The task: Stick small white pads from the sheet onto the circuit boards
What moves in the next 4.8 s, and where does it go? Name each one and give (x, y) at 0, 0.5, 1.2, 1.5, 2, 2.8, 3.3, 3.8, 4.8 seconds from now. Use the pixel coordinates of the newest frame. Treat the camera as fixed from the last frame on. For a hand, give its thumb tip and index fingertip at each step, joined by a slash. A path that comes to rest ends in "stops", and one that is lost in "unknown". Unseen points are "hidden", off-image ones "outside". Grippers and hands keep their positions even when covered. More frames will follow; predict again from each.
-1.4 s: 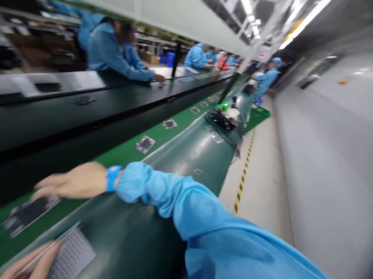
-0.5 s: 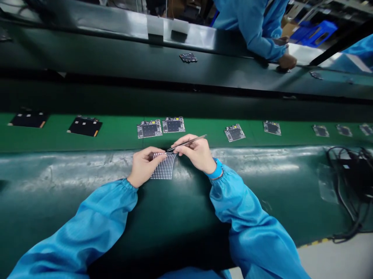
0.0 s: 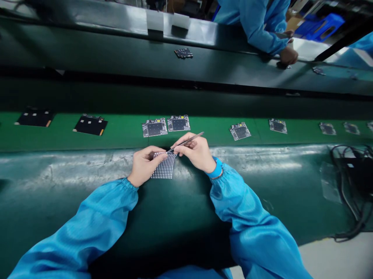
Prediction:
metal tweezers: (186, 141) (197, 112) (197, 111) (201, 112) (202, 117) (184, 140) (184, 140) (201, 114) (207, 120)
right hand: (173, 146)/(176, 146) (184, 114)/(189, 115) (186, 114)/(192, 113) (189, 115)/(194, 115) (188, 120)/(193, 120) (172, 146)/(177, 144) (172, 146)/(177, 144) (190, 114)/(195, 116) (198, 121)/(201, 121)

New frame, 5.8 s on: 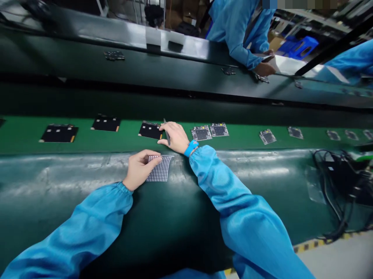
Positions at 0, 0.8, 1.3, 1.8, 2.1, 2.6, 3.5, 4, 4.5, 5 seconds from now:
sheet of small white pads: (159, 169) (125, 179) (126, 178) (142, 168) stops
metal tweezers: (167, 132) (133, 119) (128, 122) (163, 140) (158, 143) (156, 143) (180, 119) (185, 119) (187, 121) (154, 142)
circuit board: (150, 130) hidden hidden (202, 133) stops
left hand: (161, 157)/(159, 156) (123, 168)/(123, 166) (124, 166)/(123, 164) (142, 156)/(141, 155) stops
right hand: (158, 140)/(160, 131) (127, 127)/(127, 118) (115, 123)/(110, 116) (147, 144)/(147, 139) (146, 150)/(147, 145) (142, 150)/(149, 147) (171, 120)/(175, 120) (175, 122)/(179, 122) (178, 122)/(181, 122) (140, 149)/(144, 148)

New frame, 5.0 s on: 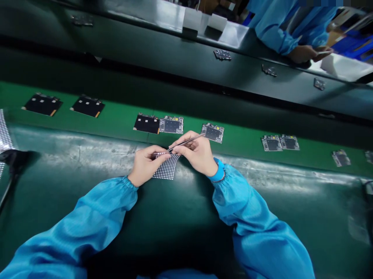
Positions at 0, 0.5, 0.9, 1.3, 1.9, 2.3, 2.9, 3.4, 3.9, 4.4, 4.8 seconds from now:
metal tweezers: (186, 141) (187, 140) (192, 112) (194, 113) (206, 111) (181, 129) (182, 129) (173, 116) (182, 127) (195, 142) (192, 141)
circuit board: (147, 124) (147, 124) (147, 124) (147, 124) (147, 124) (175, 128) (173, 132) (177, 128) (189, 131) stops
right hand: (172, 147)/(175, 146) (174, 146)/(178, 144) (180, 113)/(185, 114) (184, 115)/(187, 116) (196, 110)/(196, 112) (177, 131)/(174, 128) (173, 140)/(174, 129) (163, 132)/(164, 120) (190, 139)/(181, 132) (183, 145)/(184, 140) (181, 145)/(182, 142)

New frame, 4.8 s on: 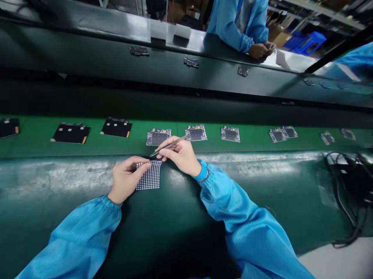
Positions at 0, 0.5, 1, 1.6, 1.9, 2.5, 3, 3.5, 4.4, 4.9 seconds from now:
metal tweezers: (169, 145) (167, 149) (165, 149) (188, 125) (187, 124) (191, 125) (195, 126) (195, 135) (174, 133) (160, 124)
circuit board: (116, 128) (116, 128) (116, 128) (116, 128) (116, 128) (116, 128) (116, 128) (116, 128) (171, 132) (176, 136)
right hand: (158, 151)/(160, 148) (154, 155)/(154, 154) (151, 156)/(151, 155) (176, 126)/(180, 126) (178, 126)/(182, 125) (183, 127)/(186, 126) (187, 129)/(191, 127) (191, 132)/(187, 129) (166, 138)/(166, 130) (154, 135)/(151, 120)

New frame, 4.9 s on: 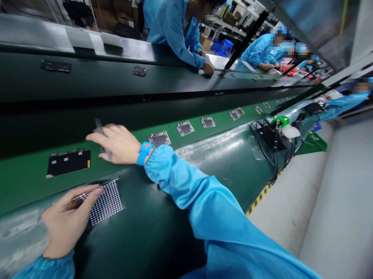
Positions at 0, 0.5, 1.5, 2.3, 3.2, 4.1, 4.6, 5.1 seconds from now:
sheet of small white pads: (105, 203) (104, 204) (106, 198) (122, 188) stops
metal tweezers: (103, 138) (91, 142) (157, 153) (132, 157) (134, 151) (160, 121) (162, 121) (133, 154)
circuit board: (107, 149) (124, 140) stops
circuit board: (69, 163) (79, 158) (92, 153) stops
left hand: (100, 188)/(95, 185) (99, 188)/(94, 185) (105, 184)/(102, 181) (122, 173)/(120, 174) stops
right hand: (100, 153)/(89, 138) (82, 161)/(76, 147) (146, 157)/(146, 152) (118, 168)/(120, 165) (122, 158)/(127, 156) (151, 124)/(153, 125) (155, 125)/(158, 124) (120, 164)/(124, 162)

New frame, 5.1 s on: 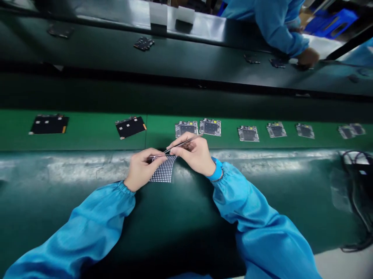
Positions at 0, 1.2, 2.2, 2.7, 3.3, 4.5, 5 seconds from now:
metal tweezers: (184, 143) (186, 137) (217, 120) (223, 120) (228, 119) (206, 128) (191, 131)
circuit board: (131, 127) (131, 127) (131, 127) (131, 127) (131, 127) (131, 127) (182, 135)
right hand: (170, 148)/(173, 147) (175, 140)/(179, 139) (205, 122)/(208, 122) (211, 120)/(215, 121) (217, 121)/(220, 122) (196, 134)/(196, 126) (183, 141)/(185, 132)

